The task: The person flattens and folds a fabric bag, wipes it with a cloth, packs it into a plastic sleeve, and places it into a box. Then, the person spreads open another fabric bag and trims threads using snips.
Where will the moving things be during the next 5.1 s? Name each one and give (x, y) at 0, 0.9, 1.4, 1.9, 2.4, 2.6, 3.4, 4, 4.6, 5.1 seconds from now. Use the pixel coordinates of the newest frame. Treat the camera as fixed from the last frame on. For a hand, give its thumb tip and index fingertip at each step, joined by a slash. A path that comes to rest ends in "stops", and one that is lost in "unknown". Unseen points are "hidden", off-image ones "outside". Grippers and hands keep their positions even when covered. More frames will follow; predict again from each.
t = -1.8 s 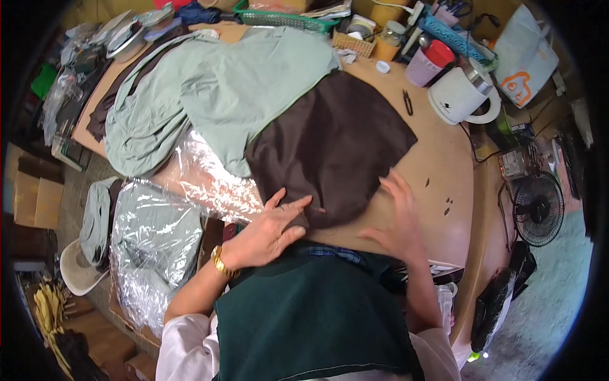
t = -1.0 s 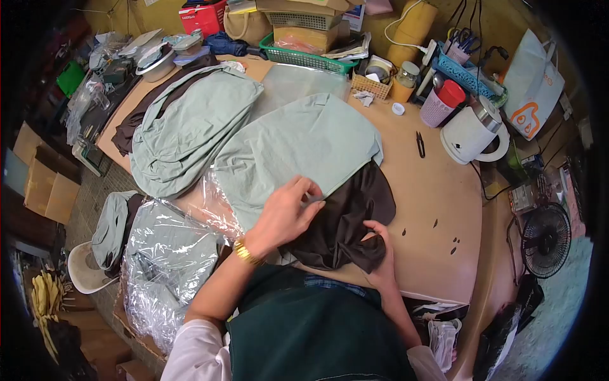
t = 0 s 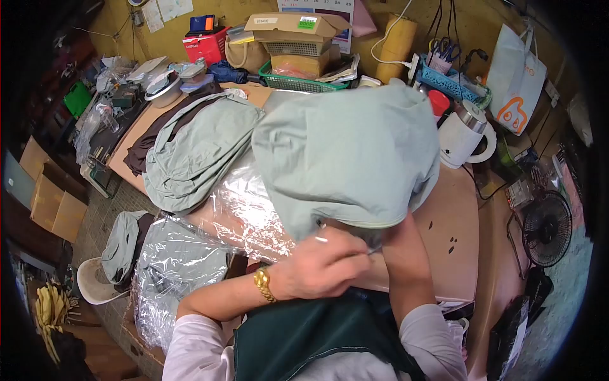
pale green fabric shoulder bag with brown lining: (347, 157) (356, 214) (364, 242) (338, 219) (348, 204) (358, 152) (349, 202) (356, 198) (362, 189) (361, 192)
left hand: (354, 265)/(368, 261) (288, 234)/(328, 202) (325, 262)/(325, 246) (262, 229)/(242, 209) (253, 238)/(270, 220) (260, 143)/(294, 103) (333, 240)/(338, 226) (369, 193)/(371, 178) (292, 232)/(287, 225) (321, 253)/(315, 253)
right hand: (339, 168)/(343, 149) (384, 214)/(403, 201) (386, 225)/(385, 219) (413, 238)/(414, 229) (426, 220)/(429, 221) (441, 170)/(445, 161) (330, 261)/(338, 238) (329, 262)/(338, 233) (367, 234)/(366, 215) (326, 249)/(330, 239)

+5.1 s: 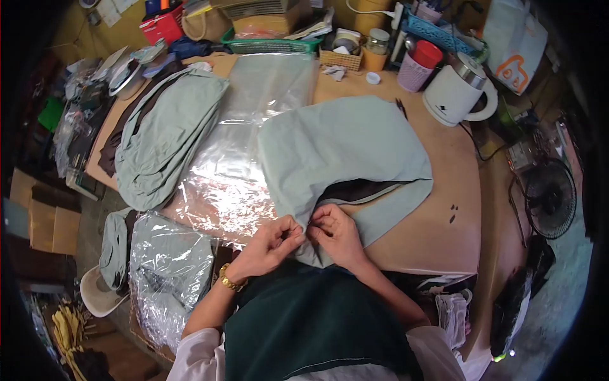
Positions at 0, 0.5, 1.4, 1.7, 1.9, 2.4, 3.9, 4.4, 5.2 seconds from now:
pale green fabric shoulder bag with brown lining: (344, 162) (349, 167) (338, 192) (334, 194) (335, 193) (337, 184) (361, 203) stops
left hand: (302, 240)/(297, 240) (300, 236)/(288, 238) (268, 148)/(264, 133) (264, 147)/(258, 141) (255, 151)/(251, 150) (265, 139)/(265, 124) (401, 168)/(399, 160) (403, 162)/(410, 152) (365, 160)/(357, 148)
right hand: (309, 231)/(314, 219) (314, 226)/(313, 223) (402, 146)/(406, 135) (388, 162)/(391, 153) (402, 152)/(404, 150) (394, 143)/(395, 148) (405, 174)/(414, 161) (401, 172)/(415, 166) (429, 155)/(428, 156)

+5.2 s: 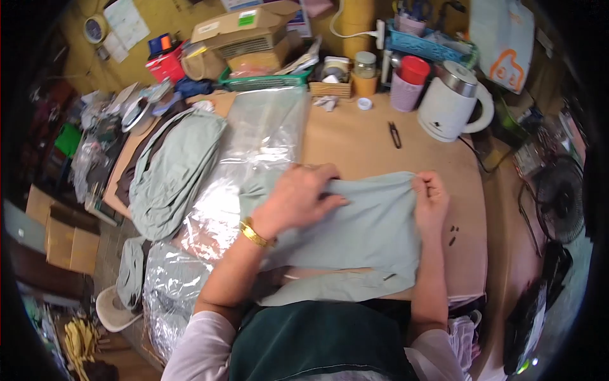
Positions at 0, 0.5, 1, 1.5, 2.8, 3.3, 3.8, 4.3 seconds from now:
pale green fabric shoulder bag with brown lining: (343, 231) (315, 234) (312, 233) (319, 234) (325, 206) (313, 204) (317, 202) (328, 220)
left hand: (340, 195)/(332, 184) (260, 199)/(257, 181) (258, 204)/(251, 188) (268, 199)/(269, 195) (253, 233)/(248, 220) (248, 241)/(246, 230) (255, 226)/(253, 223) (251, 216)/(244, 204)
right hand: (414, 180)/(413, 181) (393, 187)/(397, 186) (393, 187)/(400, 179) (391, 185)/(396, 181) (409, 239)/(414, 233) (395, 232)/(402, 221) (406, 218)/(407, 215) (411, 206)/(412, 205)

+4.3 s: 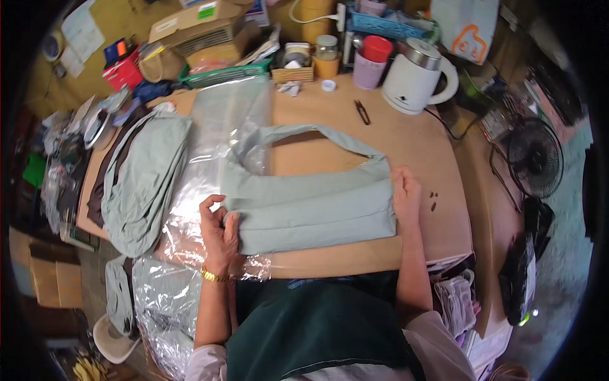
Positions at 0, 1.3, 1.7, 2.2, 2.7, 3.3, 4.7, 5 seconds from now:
pale green fabric shoulder bag with brown lining: (312, 202) (307, 196) (310, 188) (311, 191) (308, 213) (313, 213) (303, 217) (304, 214)
left hand: (233, 211)/(224, 200) (234, 212)/(230, 214) (245, 231)/(248, 237) (266, 237)/(266, 246) (226, 220)/(228, 222) (245, 209)/(242, 217) (217, 188)/(227, 181) (303, 221)/(301, 180)
right hand: (390, 178)/(391, 177) (390, 179)/(395, 174) (271, 188)/(279, 183) (261, 174)/(272, 180) (385, 199)/(393, 194) (371, 201)/(385, 189) (367, 176)/(369, 172) (345, 135)/(344, 126)

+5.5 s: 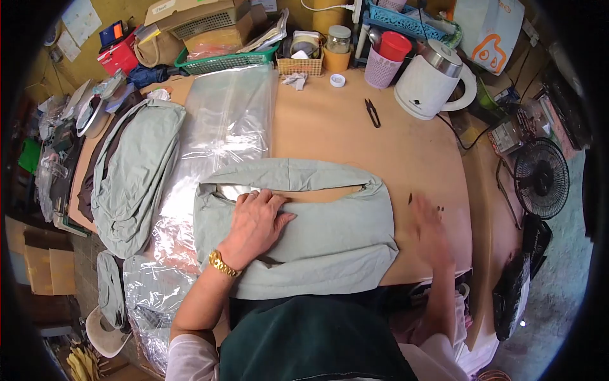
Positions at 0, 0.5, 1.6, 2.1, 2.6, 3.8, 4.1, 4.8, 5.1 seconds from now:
pale green fabric shoulder bag with brown lining: (297, 233) (303, 241) (303, 240) (288, 244) (254, 256) (288, 244) (293, 244) (296, 234) (307, 228)
left hand: (289, 217)/(286, 197) (340, 231)/(346, 207) (332, 237)/(345, 213) (332, 238)/(344, 211) (267, 235)/(253, 229) (93, 244)/(62, 230) (191, 191)/(169, 173) (234, 198)/(233, 175) (222, 191)/(213, 172)
right hand: (412, 225)/(415, 204) (365, 170)/(373, 165) (412, 136)/(410, 137) (289, 172)/(288, 176) (284, 251)/(268, 235) (318, 249)/(314, 212) (356, 173)/(357, 158) (331, 217)/(332, 174) (307, 243)/(305, 209)

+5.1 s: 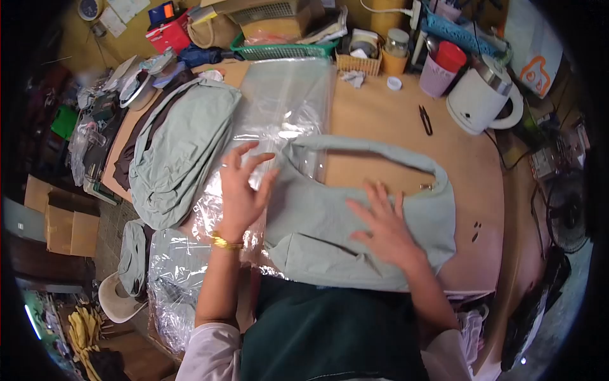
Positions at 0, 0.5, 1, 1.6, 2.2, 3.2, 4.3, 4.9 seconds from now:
pale green fabric shoulder bag with brown lining: (354, 224) (363, 224) (364, 222) (371, 222) (364, 215) (362, 208) (355, 229) (347, 220)
left hand: (278, 176)/(271, 156) (290, 232)/(288, 233) (280, 200)/(276, 198) (291, 212)/(280, 215) (279, 238)/(277, 232) (338, 225)/(326, 188) (357, 248)/(352, 210) (356, 248)/(354, 211)
right hand: (352, 239)/(355, 205) (440, 248)/(446, 243) (450, 218)/(461, 209) (440, 236)/(446, 231) (445, 253)/(449, 251) (397, 230)/(411, 199) (370, 227)/(368, 208) (301, 142)/(311, 134)

